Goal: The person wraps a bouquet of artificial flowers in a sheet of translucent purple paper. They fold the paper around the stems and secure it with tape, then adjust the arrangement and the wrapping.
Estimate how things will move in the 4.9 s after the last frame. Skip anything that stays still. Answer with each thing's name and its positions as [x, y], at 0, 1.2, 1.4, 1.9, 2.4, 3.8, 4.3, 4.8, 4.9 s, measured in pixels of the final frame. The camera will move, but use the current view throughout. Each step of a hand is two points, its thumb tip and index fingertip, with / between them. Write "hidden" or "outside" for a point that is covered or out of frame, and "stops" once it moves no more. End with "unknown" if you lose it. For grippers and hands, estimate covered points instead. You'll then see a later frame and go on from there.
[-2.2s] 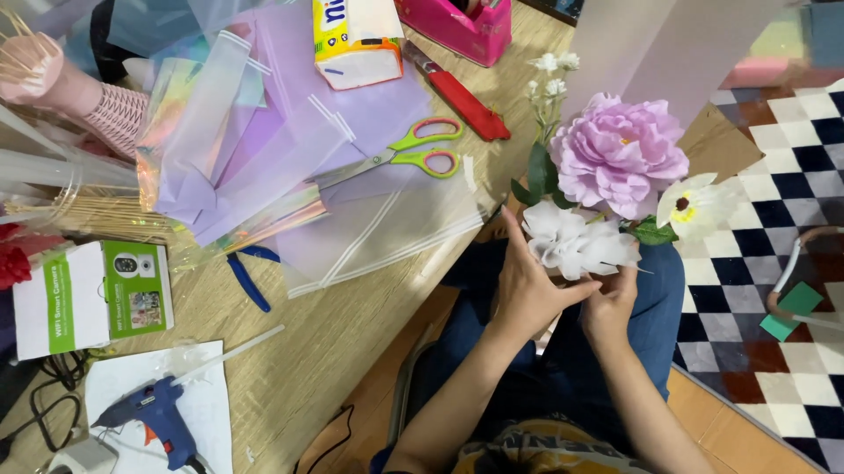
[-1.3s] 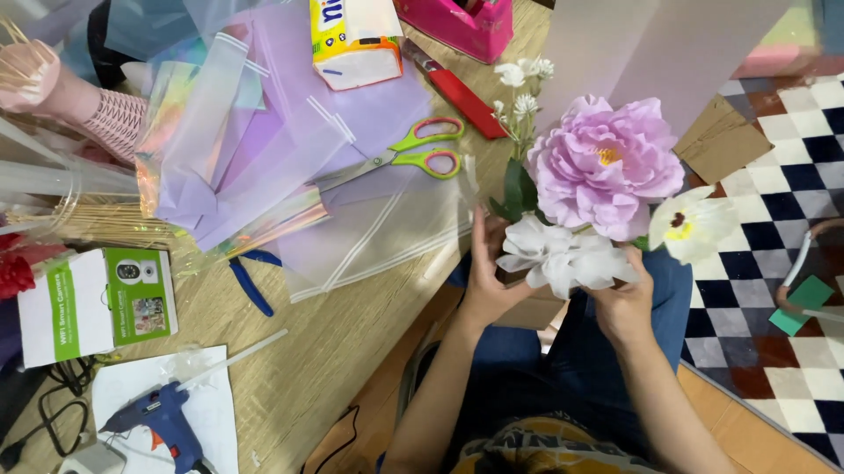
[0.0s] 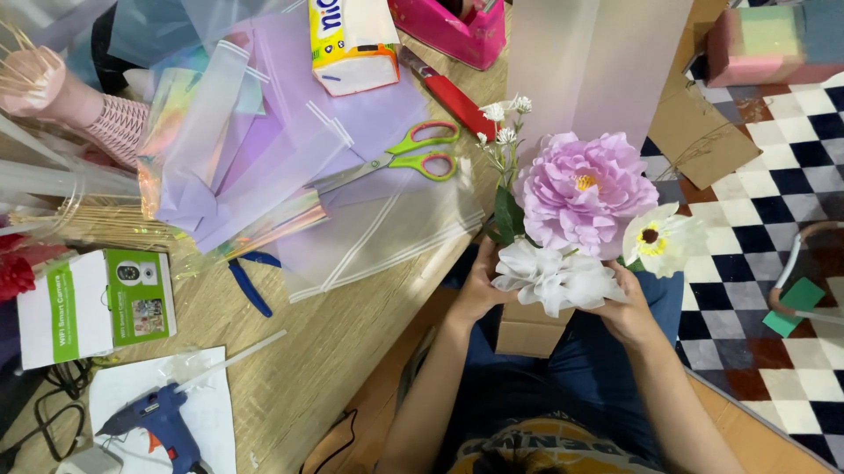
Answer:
artificial flower bouquet with purple wrap and cardboard base: [580, 211] [558, 199] [559, 197] [558, 197] [560, 197] [559, 187] [561, 187] [518, 164] [473, 160]
left hand: [531, 297]/[507, 223] [520, 286]/[499, 230] [525, 287]/[501, 231] [522, 285]/[493, 233] [521, 276]/[496, 225] [583, 290]/[479, 215] [573, 283]/[466, 208] [502, 280]/[408, 218] [467, 279]/[355, 231]
right hand: [573, 305]/[585, 259] [559, 290]/[574, 246] [558, 290]/[571, 250] [557, 290]/[567, 259] [553, 287]/[568, 252] [563, 284]/[590, 243] [557, 286]/[590, 244] [512, 288]/[521, 259] [489, 282]/[497, 249]

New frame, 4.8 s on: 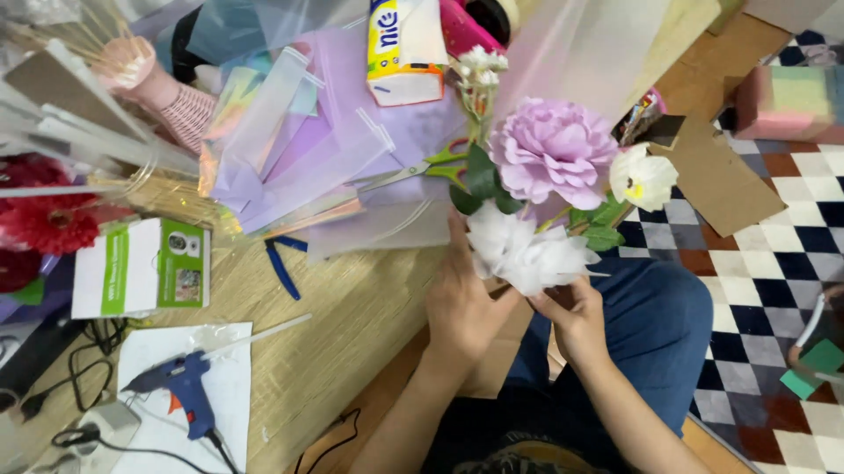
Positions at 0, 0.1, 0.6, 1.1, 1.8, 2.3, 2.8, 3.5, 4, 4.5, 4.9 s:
artificial flower bouquet with purple wrap and cardboard base: [550, 178] [509, 169] [511, 221] [539, 261] [562, 245] [561, 234] [549, 68] outside [311, 58] [358, 126] [374, 102]
left hand: [526, 280]/[448, 211] [494, 274]/[401, 215] [497, 336]/[447, 283] [518, 359]/[470, 304] [527, 341]/[492, 287] [532, 322]/[491, 263] [534, 162]/[468, 114] [226, 43]/[239, 6] [269, 109]/[279, 80] [325, 151]/[323, 126] [351, 133]/[358, 118]
right hand: [530, 297]/[542, 271] [509, 288]/[520, 258] [533, 318]/[541, 286] [545, 354]/[558, 320] [560, 340]/[568, 309] [564, 329]/[579, 292] [569, 204]/[574, 172] outside [319, 144]/[266, 85] [380, 197]/[349, 149] [392, 126]/[364, 85]

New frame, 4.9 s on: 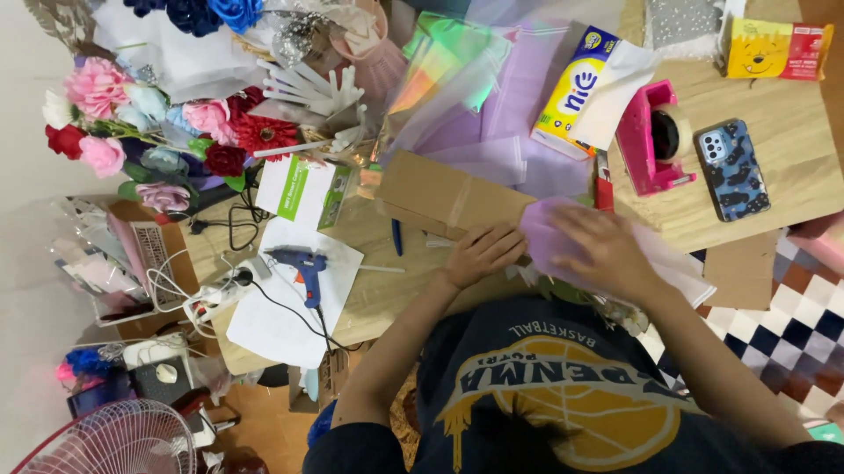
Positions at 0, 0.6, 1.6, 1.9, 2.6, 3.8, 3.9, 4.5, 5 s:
artificial flower bouquet with purple wrap and cardboard base: [543, 234] [603, 235] [611, 237] [602, 237] [590, 234] [598, 228] [613, 227] [663, 233] [670, 236]
left hand: [517, 244]/[527, 240] [577, 241]/[587, 235] [586, 248]/[596, 240] [576, 247]/[587, 241] [560, 242]/[569, 239] [566, 237]/[577, 234] [577, 228]/[593, 233] [642, 238]/[649, 248] [638, 237]/[648, 241]
right hand: [545, 262]/[543, 212] [683, 162]/[685, 165] [696, 199]/[702, 209] [690, 197]/[689, 207] [692, 189]/[686, 199] [743, 207]/[736, 213] [777, 213]/[774, 217] [734, 222]/[722, 207] [707, 231]/[688, 223]

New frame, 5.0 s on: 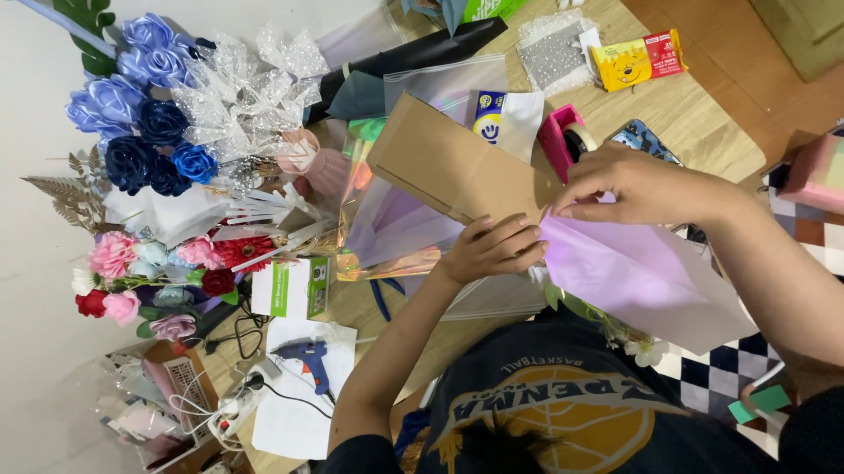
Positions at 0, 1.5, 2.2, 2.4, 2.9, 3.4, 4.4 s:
artificial flower bouquet with purple wrap and cardboard base: [551, 234] [557, 242] stops
left hand: [539, 242]/[541, 243] [546, 254]/[551, 252] [546, 250]/[550, 252] [545, 252]/[549, 253] [544, 254]/[551, 255] [547, 259]/[553, 260] [543, 257]/[549, 262]
right hand: [565, 221]/[553, 220] [556, 239]/[566, 233] [560, 239]/[569, 234] [562, 229]/[564, 224] [561, 226]/[567, 222] [565, 229]/[582, 220] [546, 239]/[531, 223]

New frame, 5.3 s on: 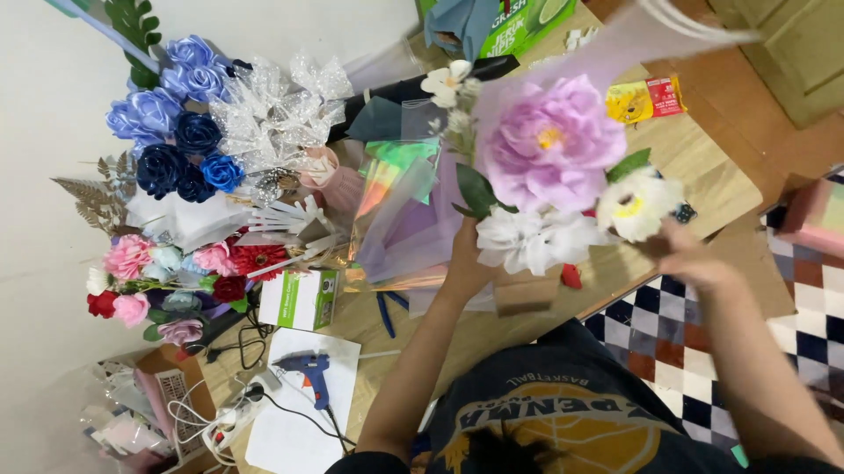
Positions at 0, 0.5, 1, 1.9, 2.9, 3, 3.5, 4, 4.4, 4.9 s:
artificial flower bouquet with purple wrap and cardboard base: [547, 171] [504, 202] [524, 220] [522, 202] [498, 311] [492, 357] outside outside outside [509, 436]
left hand: [505, 249]/[493, 206] [509, 278]/[477, 238] [523, 301]/[481, 240] [528, 272]/[482, 232] [582, 371]/[534, 378] [589, 411]/[548, 429] outside outside outside [622, 472]/outside
right hand: [654, 265]/[619, 202] [531, 277]/[541, 238] [541, 298]/[555, 252] [551, 276]/[553, 248] [567, 315]/[550, 309] [560, 344]/[541, 338] outside outside outside [580, 389]/[547, 388]

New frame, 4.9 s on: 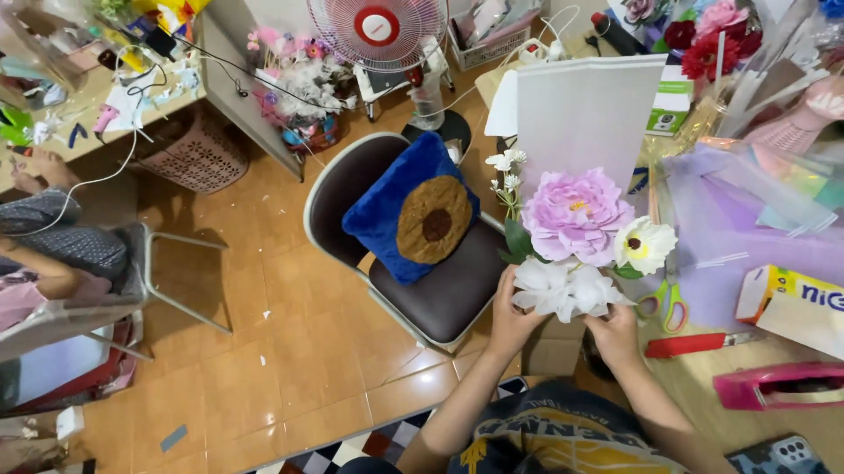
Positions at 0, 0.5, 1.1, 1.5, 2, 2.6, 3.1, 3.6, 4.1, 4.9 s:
artificial flower bouquet with purple wrap and cardboard base: [575, 230] [625, 212] [781, 196] [775, 180] [778, 216] [792, 264] [797, 263] [804, 265] [799, 252] [804, 247]
left hand: [556, 301]/[528, 260] [605, 280]/[581, 239] [777, 284]/[714, 221] [752, 250]/[724, 225] [725, 270]/[716, 251] [729, 308]/[721, 285] [728, 307]/[722, 284] [728, 305]/[721, 278] [726, 294]/[717, 265] [733, 291]/[732, 261]
right hand: [582, 313]/[588, 284] [618, 298]/[627, 276] [747, 288]/[799, 266] [741, 244]/[840, 245] [786, 434]/[792, 433] [793, 406]/[785, 405] [773, 413]/[764, 416] [764, 416]/[752, 418] [767, 416]/[752, 415] [759, 390]/[742, 388]

